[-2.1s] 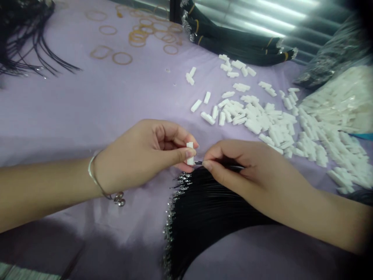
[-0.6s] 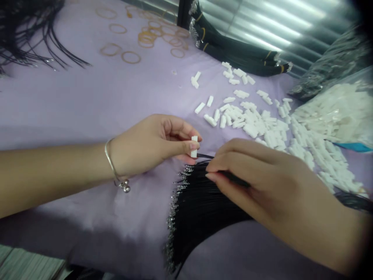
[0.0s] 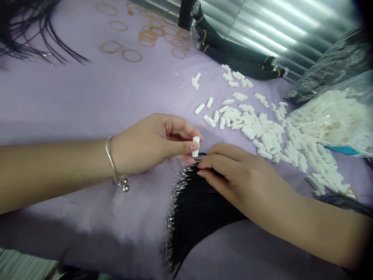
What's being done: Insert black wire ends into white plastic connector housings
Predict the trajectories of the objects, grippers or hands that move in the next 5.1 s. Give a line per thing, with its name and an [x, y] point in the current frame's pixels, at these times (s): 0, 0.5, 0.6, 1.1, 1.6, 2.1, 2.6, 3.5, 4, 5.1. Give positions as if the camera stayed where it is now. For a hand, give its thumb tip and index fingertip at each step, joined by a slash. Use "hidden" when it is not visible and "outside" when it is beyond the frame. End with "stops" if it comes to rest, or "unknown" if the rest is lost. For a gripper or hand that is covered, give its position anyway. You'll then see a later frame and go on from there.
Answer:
white plastic connector housing: [196, 146] [195, 147] [197, 149] [200, 161] [199, 163] [199, 164] [199, 165] [198, 167] [201, 161] [199, 154]
black wire with metal tip: [203, 155] [205, 160] [209, 161] hidden hidden hidden hidden hidden [210, 168] [204, 164]
black wire with metal tip: hidden [212, 158] [215, 152] [211, 159] [210, 161] [210, 161] [209, 163] [206, 164] [207, 156] [213, 155]
left hand: [202, 148]/[206, 150] [202, 150]/[208, 149] [204, 155]/[211, 154] [204, 164]/[211, 162] [204, 167]/[210, 165] [203, 167]/[209, 163] [204, 169]/[209, 166] [203, 173]/[211, 169] [205, 164]/[211, 160] [204, 152]/[204, 153]
right hand: [204, 169]/[199, 175] [218, 159]/[217, 168] [221, 156]/[221, 168] [218, 160]/[219, 171] [218, 163]/[219, 175] [216, 162]/[217, 176] [216, 165]/[217, 178] [212, 166]/[215, 179] [212, 156]/[210, 167] [212, 162]/[208, 164]

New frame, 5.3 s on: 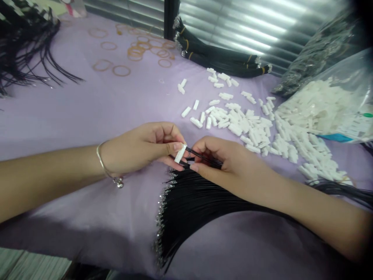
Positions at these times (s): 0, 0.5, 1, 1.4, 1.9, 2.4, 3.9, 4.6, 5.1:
white plastic connector housing: [181, 153] [182, 153] [200, 140] [180, 148] [179, 151] [178, 150] [181, 160] stops
black wire with metal tip: [204, 157] [204, 157] [213, 148] [224, 159] [220, 158] [217, 158] hidden hidden hidden
black wire with metal tip: hidden hidden hidden hidden hidden hidden [194, 156] [192, 154] [216, 165]
left hand: [187, 149]/[186, 150] [187, 146]/[187, 149] [190, 138]/[189, 147] [189, 150]/[191, 157] [187, 152]/[188, 155] [187, 153]/[188, 157] [185, 163]/[192, 166] [187, 161]/[191, 164] [186, 163]/[187, 169]
right hand: [196, 164]/[192, 165] [195, 168]/[199, 170] [206, 152]/[192, 145] [204, 174]/[189, 150] [183, 190]/[182, 196] [182, 190]/[182, 197] [200, 158]/[199, 165] [192, 169]/[190, 168] [178, 197]/[175, 202]

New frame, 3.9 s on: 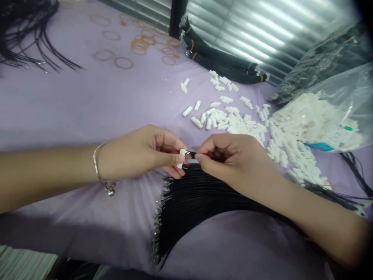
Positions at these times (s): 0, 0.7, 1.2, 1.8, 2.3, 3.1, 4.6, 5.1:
white plastic connector housing: [181, 158] [183, 155] [182, 156] [182, 159] [182, 156] [183, 158] [184, 153] [183, 150]
black wire with metal tip: [194, 156] [194, 152] [217, 164] hidden hidden hidden hidden hidden
black wire with metal tip: hidden hidden hidden [193, 154] [192, 152] [190, 154] [199, 149] [200, 148]
black wire with metal tip: hidden hidden hidden hidden hidden hidden [196, 162] [203, 159]
left hand: [185, 162]/[192, 165] [188, 160]/[192, 163] [187, 161]/[188, 167] [190, 162]/[189, 167] [190, 162]/[190, 162] [189, 162]/[193, 164] [190, 158]/[195, 159] [191, 155]/[192, 157]
right hand: [200, 157]/[199, 165] [193, 168]/[190, 167] [177, 194]/[173, 199] [200, 153]/[201, 159] [199, 153]/[200, 161] [195, 153]/[197, 160] [205, 172]/[203, 181] [212, 164]/[214, 175]

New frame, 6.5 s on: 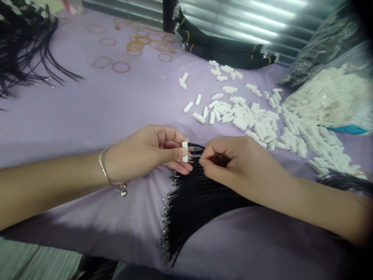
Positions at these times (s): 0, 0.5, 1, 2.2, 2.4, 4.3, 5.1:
white plastic connector housing: [185, 152] [187, 153] [186, 153] [186, 147] [220, 167] outside outside
bundle of black wires: [214, 196] [214, 196] [214, 196] [214, 196] [214, 196] [214, 196] [228, 170]
black wire with metal tip: [197, 147] [197, 148] [196, 149] [209, 147] [256, 162] hidden hidden
black wire with metal tip: [198, 159] [198, 160] [197, 160] [208, 158] [255, 174] hidden hidden
left hand: [192, 157]/[196, 156] [189, 155]/[193, 156] [189, 156]/[193, 155] [190, 150]/[194, 151] [194, 174]/[213, 142] [195, 184]/[212, 148] [194, 195]/[214, 166]
right hand: [207, 164]/[208, 173] [207, 162]/[208, 171] [207, 163]/[205, 172] [218, 161]/[214, 152] [242, 166]/[238, 165] outside [250, 183]/[249, 163]

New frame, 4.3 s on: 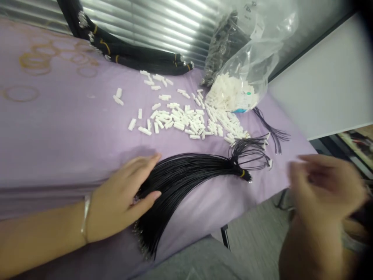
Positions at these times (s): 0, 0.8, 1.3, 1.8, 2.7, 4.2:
bundle of black wires: [182, 173] [178, 166] [192, 166] [193, 167] [227, 164] [200, 149]
left hand: [156, 190]/[160, 156] [158, 199]/[166, 169] [167, 264]/[187, 247] [172, 231]/[184, 206] [222, 171]/[224, 155] [126, 152]/[130, 145]
right hand: [283, 165]/[293, 155] [195, 168]/[192, 154] [210, 233]/[199, 210] [209, 197]/[198, 179] [248, 173]/[248, 168] [192, 133]/[191, 130]

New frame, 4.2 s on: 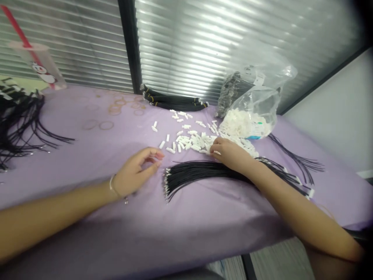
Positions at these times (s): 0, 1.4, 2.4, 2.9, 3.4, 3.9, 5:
left hand: [160, 162]/[162, 159] [165, 167]/[166, 166] [164, 168]/[169, 164] stops
right hand: [207, 155]/[207, 152] [174, 177]/[173, 180] [175, 169]/[172, 173] [174, 173]/[173, 177] [174, 174]/[175, 179] stops

